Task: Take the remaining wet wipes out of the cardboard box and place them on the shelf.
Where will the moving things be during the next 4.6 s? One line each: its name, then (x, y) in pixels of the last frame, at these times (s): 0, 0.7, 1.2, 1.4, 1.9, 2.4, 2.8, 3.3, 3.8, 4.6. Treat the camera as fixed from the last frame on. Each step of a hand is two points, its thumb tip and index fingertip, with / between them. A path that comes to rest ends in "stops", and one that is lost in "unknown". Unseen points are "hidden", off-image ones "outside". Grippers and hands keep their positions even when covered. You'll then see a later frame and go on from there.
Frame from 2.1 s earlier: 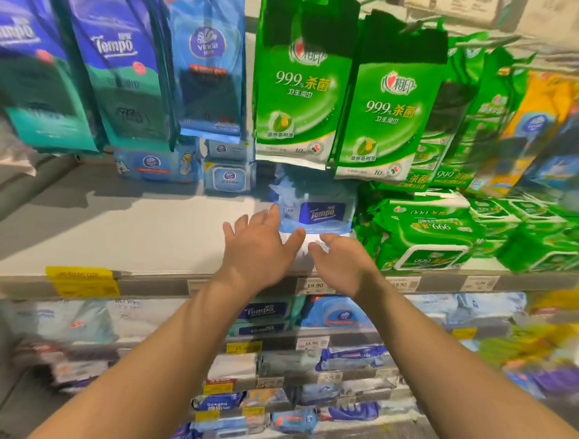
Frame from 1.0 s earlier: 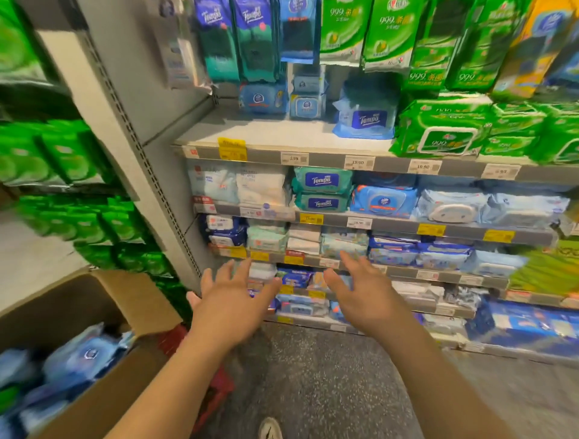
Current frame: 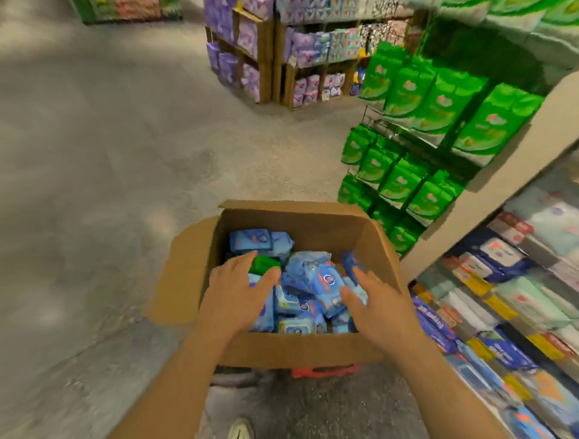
light blue Tempo wet wipes pack: (262, 308) (262, 308) (257, 299) (257, 297) (261, 295) (314, 266) (489, 320) outside outside outside
left hand: (278, 267)/(255, 250) (243, 273)/(237, 275) (247, 289)/(250, 299) (252, 287)/(255, 297) (253, 291)/(253, 298) (298, 260)/(306, 264) (475, 282)/(486, 281) outside outside outside
right hand: (342, 286)/(352, 264) (276, 294)/(282, 290) (261, 310)/(268, 311) (253, 304)/(265, 309) (267, 292)/(277, 292) (327, 262)/(338, 271) (552, 279)/(504, 283) outside outside outside

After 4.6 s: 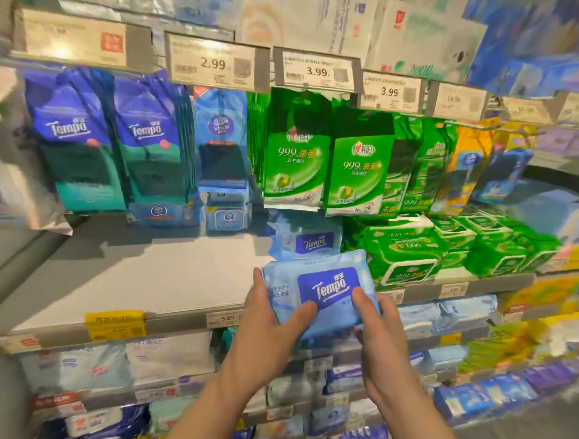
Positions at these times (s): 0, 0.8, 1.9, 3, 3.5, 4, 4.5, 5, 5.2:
light blue Tempo wet wipes pack: (318, 292) (311, 261) stops
left hand: (314, 303)/(289, 272) (306, 278)/(285, 242) (281, 333)/(238, 304) unknown
right hand: (352, 288)/(353, 299) (341, 274)/(363, 251) (307, 315)/(309, 288) unknown

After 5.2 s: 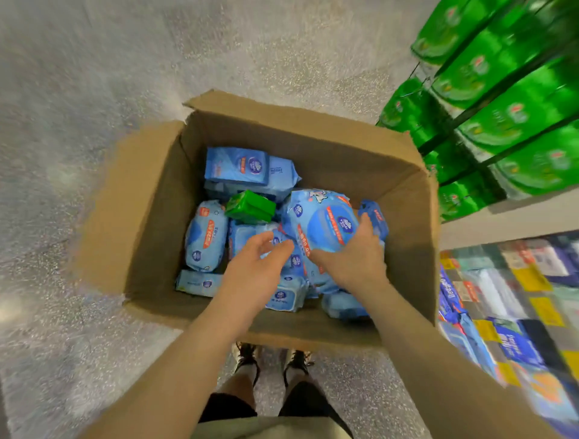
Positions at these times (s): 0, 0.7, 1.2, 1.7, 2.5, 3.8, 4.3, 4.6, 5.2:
blue Vinda wipes pack with cartoon print: (324, 224) outside outside outside outside outside outside stops
left hand: (291, 237)/(277, 228) outside unknown
right hand: (306, 252)/(349, 220) outside outside unknown

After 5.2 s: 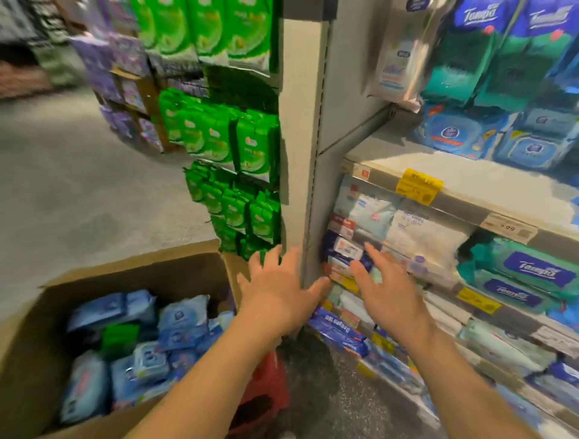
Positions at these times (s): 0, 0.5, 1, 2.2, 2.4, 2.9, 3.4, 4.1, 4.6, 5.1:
small blue Vinda wipes pouch: (96, 311) (96, 311) (96, 311) (103, 380) (103, 386) (96, 391) (113, 389) (121, 352) (123, 357) (125, 362)
small blue Vinda wipes pouch: (181, 337) (181, 337) (181, 337) (181, 337) (174, 340) (171, 341) (122, 362) (124, 340) (109, 347) (94, 354)
small blue Vinda wipes pouch: hidden (217, 351) (217, 351) (217, 351) (217, 351) (217, 351) (217, 351) (143, 330) (121, 350) (61, 354)
left hand: (327, 275)/(294, 242) (140, 305)/(121, 294) (42, 324)/(41, 328) (82, 344)/(98, 347) (87, 354)/(97, 349) (71, 351)/(93, 353) (118, 351)/(126, 343) (119, 335)/(111, 328) (126, 358)/(117, 338) (67, 347)/(76, 341)
right hand: (351, 261)/(363, 240) (187, 295)/(205, 270) (83, 322)/(107, 296) (88, 371)/(97, 363) (169, 353)/(176, 332) (153, 359)/(172, 333) (117, 318)/(131, 334) (152, 319)/(150, 318) (141, 311)/(140, 321) (220, 310)/(232, 300)

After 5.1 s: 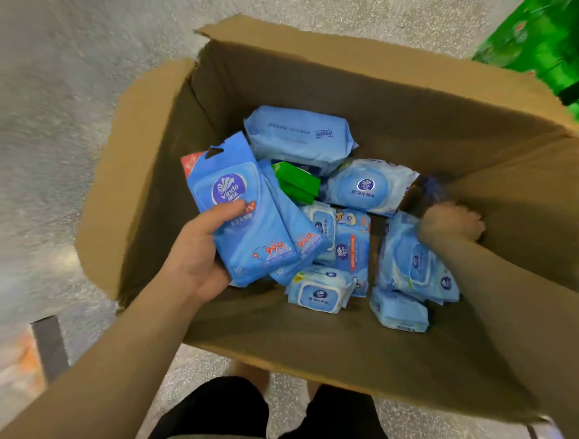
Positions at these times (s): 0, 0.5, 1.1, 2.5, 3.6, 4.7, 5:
small blue Vinda wipes pouch: (240, 213) (328, 266) outside hidden hidden hidden hidden
small blue Vinda wipes pouch: (436, 195) (395, 200) outside hidden hidden hidden hidden
left hand: (255, 213)/(260, 194) (344, 260)/(313, 224) outside/(562, 293) unknown
right hand: (430, 213)/(452, 206) (406, 246)/(417, 211) outside unknown

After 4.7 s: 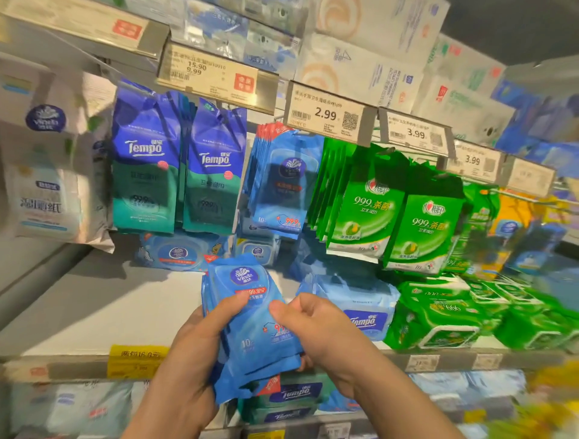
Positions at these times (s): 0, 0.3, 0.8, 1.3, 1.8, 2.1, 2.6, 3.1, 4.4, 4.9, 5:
small blue Vinda wipes pouch: (249, 382) (238, 380) (218, 371) (218, 371) (219, 375) (212, 380) (223, 389) (207, 308) (211, 331) (190, 303) (183, 289)
small blue Vinda wipes pouch: (258, 364) (226, 331) (218, 308) (221, 307) (221, 311) (214, 314) (234, 317) (256, 324) (296, 201) (292, 189) (292, 189)
small blue Vinda wipes pouch: (252, 312) (262, 306) (287, 224) (315, 203) (295, 194) (289, 192) (285, 187) (285, 187) hidden hidden hidden
left hand: (250, 298)/(263, 286) (246, 288)/(258, 283) (224, 293)/(225, 276) (227, 293)/(226, 276) (223, 303)/(222, 283) (217, 305)/(215, 286) (237, 312)/(234, 287) (258, 315)/(247, 293) (204, 304)/(207, 292) (185, 299)/(173, 279) (185, 297)/(170, 276)
right hand: (267, 303)/(283, 321) (282, 299)/(284, 321) (302, 241)/(305, 241) (331, 214)/(324, 218) (308, 220)/(296, 234) (303, 218)/(296, 230) (262, 291)/(267, 302) (266, 324)/(270, 329) (304, 226)/(297, 248) (290, 274)/(279, 295) (274, 297)/(258, 323)

